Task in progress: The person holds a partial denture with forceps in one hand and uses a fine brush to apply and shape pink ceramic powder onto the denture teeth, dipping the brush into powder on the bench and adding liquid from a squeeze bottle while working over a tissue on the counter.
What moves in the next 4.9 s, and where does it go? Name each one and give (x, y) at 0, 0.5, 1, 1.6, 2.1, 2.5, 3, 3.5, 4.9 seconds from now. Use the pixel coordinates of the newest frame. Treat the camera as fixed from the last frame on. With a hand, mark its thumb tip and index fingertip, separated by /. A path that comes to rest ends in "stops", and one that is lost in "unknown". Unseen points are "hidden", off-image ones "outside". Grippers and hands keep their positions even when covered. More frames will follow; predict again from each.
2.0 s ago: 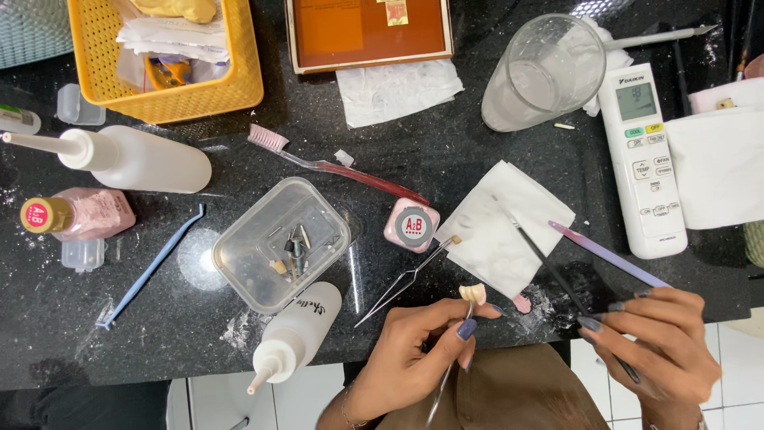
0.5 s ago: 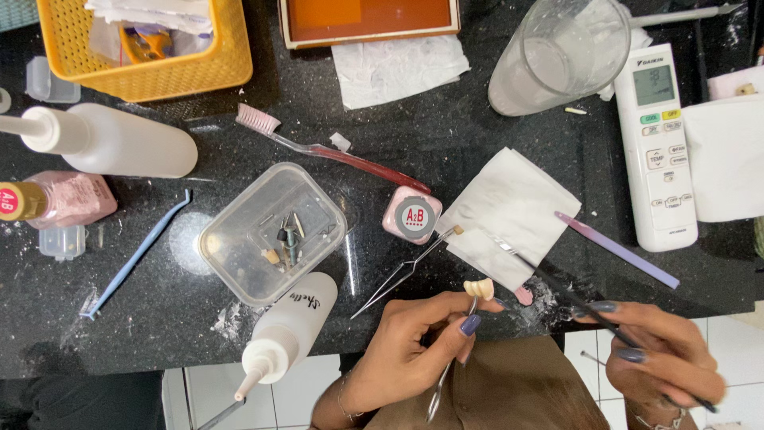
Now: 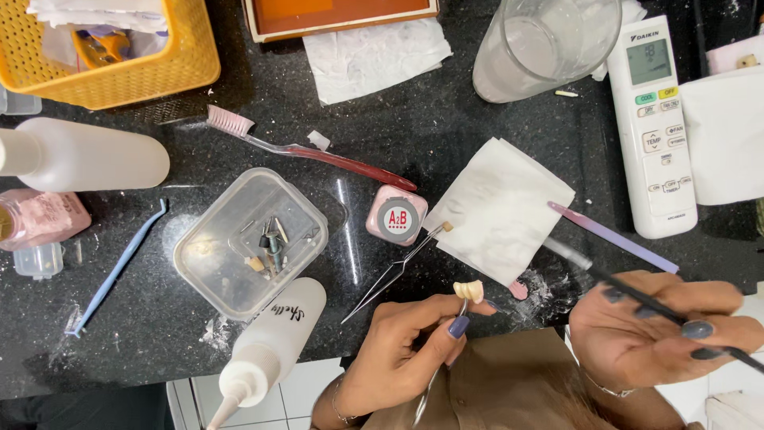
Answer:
metal locking forceps: (444, 356) (444, 359) (439, 373) (439, 373) (448, 377) (451, 380) (476, 393) (449, 363) (496, 203)
small partial denture teeth: (469, 290) (473, 300) (476, 311) (464, 295) (477, 299) (481, 293) (526, 297) (550, 295) (498, 295)
fine black-handled brush: (657, 307) (649, 354) (634, 329) (678, 314) (542, 390) (535, 389) (550, 373) (572, 355) (701, 247)
left hand: (457, 319)/(485, 310) (462, 322)/(487, 312) (463, 330)/(488, 327) (460, 337)/(433, 325) (464, 351)/(423, 317) (468, 346)/(428, 314) (488, 356)/(498, 320) (496, 356)/(517, 329) (502, 216)/(526, 201)
right hand: (693, 328)/(687, 313) (677, 384)/(634, 345) (626, 337)/(607, 310) (647, 302)/(636, 282) (485, 357)/(522, 381) (480, 374)/(505, 383) (519, 370)/(540, 380) (513, 340)/(546, 348) (619, 257)/(602, 269)

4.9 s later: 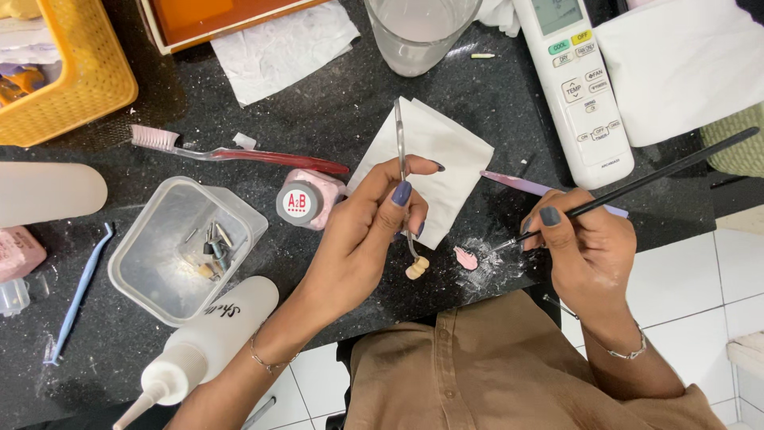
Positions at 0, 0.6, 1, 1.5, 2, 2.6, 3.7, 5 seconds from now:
fine black-handled brush: (623, 190) (618, 191) (613, 189) (606, 198) (593, 221) (599, 203) (590, 199) (551, 319)
left hand: (405, 188)/(436, 170) (397, 193)/(430, 177) (399, 190)/(431, 175) (396, 189)/(427, 174) (396, 189)/(427, 174) (399, 191)/(430, 178) (400, 191)/(431, 181) (396, 202)/(419, 176)
right hand: (547, 213)/(538, 227) (533, 212)/(527, 224) (534, 213)/(527, 225) (544, 207)/(534, 227) (538, 214)/(525, 212) (547, 213)/(538, 222) (532, 216)/(528, 226) (511, 309)/(518, 299)

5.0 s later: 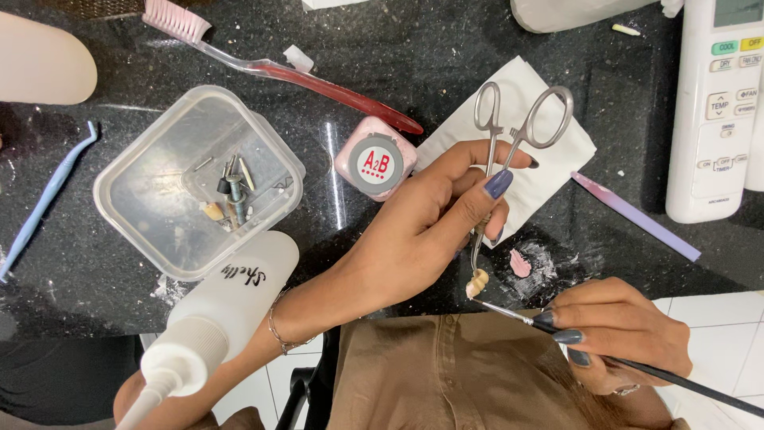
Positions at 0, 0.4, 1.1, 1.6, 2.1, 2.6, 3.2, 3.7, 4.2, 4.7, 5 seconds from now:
fine black-handled brush: (618, 360) (622, 358) (617, 368) (612, 368) (613, 369) (612, 370) (574, 366) (642, 354) (658, 266) (698, 261) (693, 260)
right hand: (569, 336)/(580, 327) (567, 336)/(577, 324) (562, 346)/(578, 335) (555, 343)/(571, 326) (558, 348)/(572, 330) (570, 352)/(588, 334) (553, 361)/(562, 355) (645, 363)/(654, 338) (709, 260)/(654, 267) (698, 257)/(647, 259) (690, 254)/(642, 256)

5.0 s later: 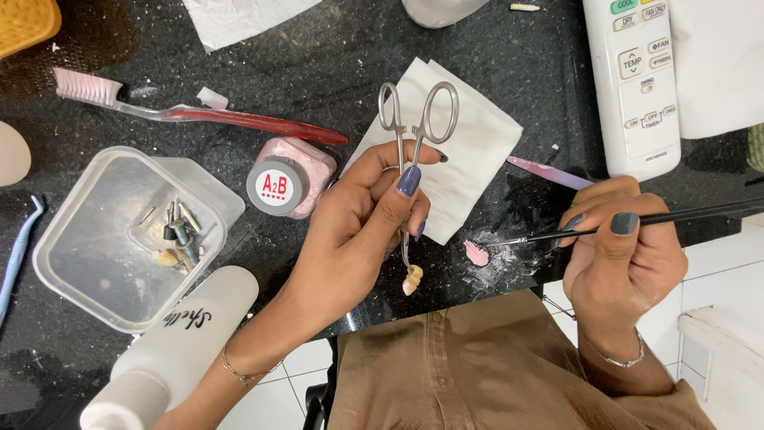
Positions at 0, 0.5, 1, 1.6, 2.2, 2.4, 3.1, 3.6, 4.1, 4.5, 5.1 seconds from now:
metal locking forceps: (407, 161) (408, 162) (401, 161) (400, 163) (401, 163) (400, 163) (400, 162) (402, 168) (390, 176) (393, 170) (389, 168)
small partial denture teeth: (412, 279) (413, 279) (407, 281) (400, 283) (401, 282) (400, 282) (401, 282) (405, 289) (397, 302) (406, 295) (407, 294)
fine black-handled brush: (630, 223) (625, 220) (577, 313) (558, 307) (556, 306) (557, 315) (567, 306) (583, 281) (601, 254) (616, 231) (554, 283)
left hand: (409, 181)/(437, 164) (408, 181)/(436, 160) (404, 182)/(431, 160) (397, 186)/(425, 160) (399, 184)/(426, 160) (397, 186)/(425, 157) (399, 184)/(427, 161) (402, 189)/(432, 167) (389, 196)/(422, 171) (396, 190)/(428, 167) (392, 189)/(425, 165)
right hand: (623, 219)/(587, 226) (620, 216)/(585, 227) (575, 333)/(551, 302) (554, 312)/(548, 293) (560, 314)/(546, 296) (557, 322)/(545, 299) (591, 318)/(574, 291) (754, 148)/(718, 149) (706, 56)/(674, 86) (677, 232)/(633, 241) (536, 302)/(550, 279)

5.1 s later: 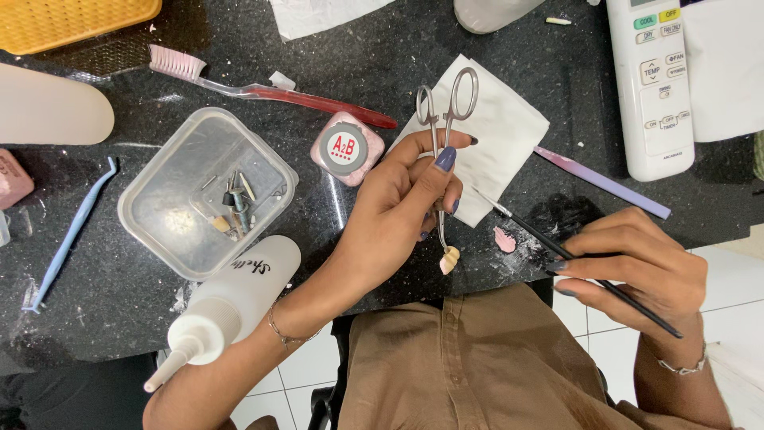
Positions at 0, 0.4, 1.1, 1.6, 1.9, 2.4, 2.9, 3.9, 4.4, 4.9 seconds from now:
fine black-handled brush: (580, 263) (625, 240) (639, 222) (654, 207) (650, 208) (648, 208) (647, 208) (591, 274) (587, 282) (587, 285)
right hand: (562, 280)/(576, 259) (594, 234)/(600, 221) (633, 210)/(608, 211) (643, 209)/(608, 217) (620, 209)/(595, 220) (610, 209)/(587, 219) (620, 214)/(592, 226) (560, 277)/(558, 267) (551, 281)/(552, 271) (549, 279)/(550, 270)

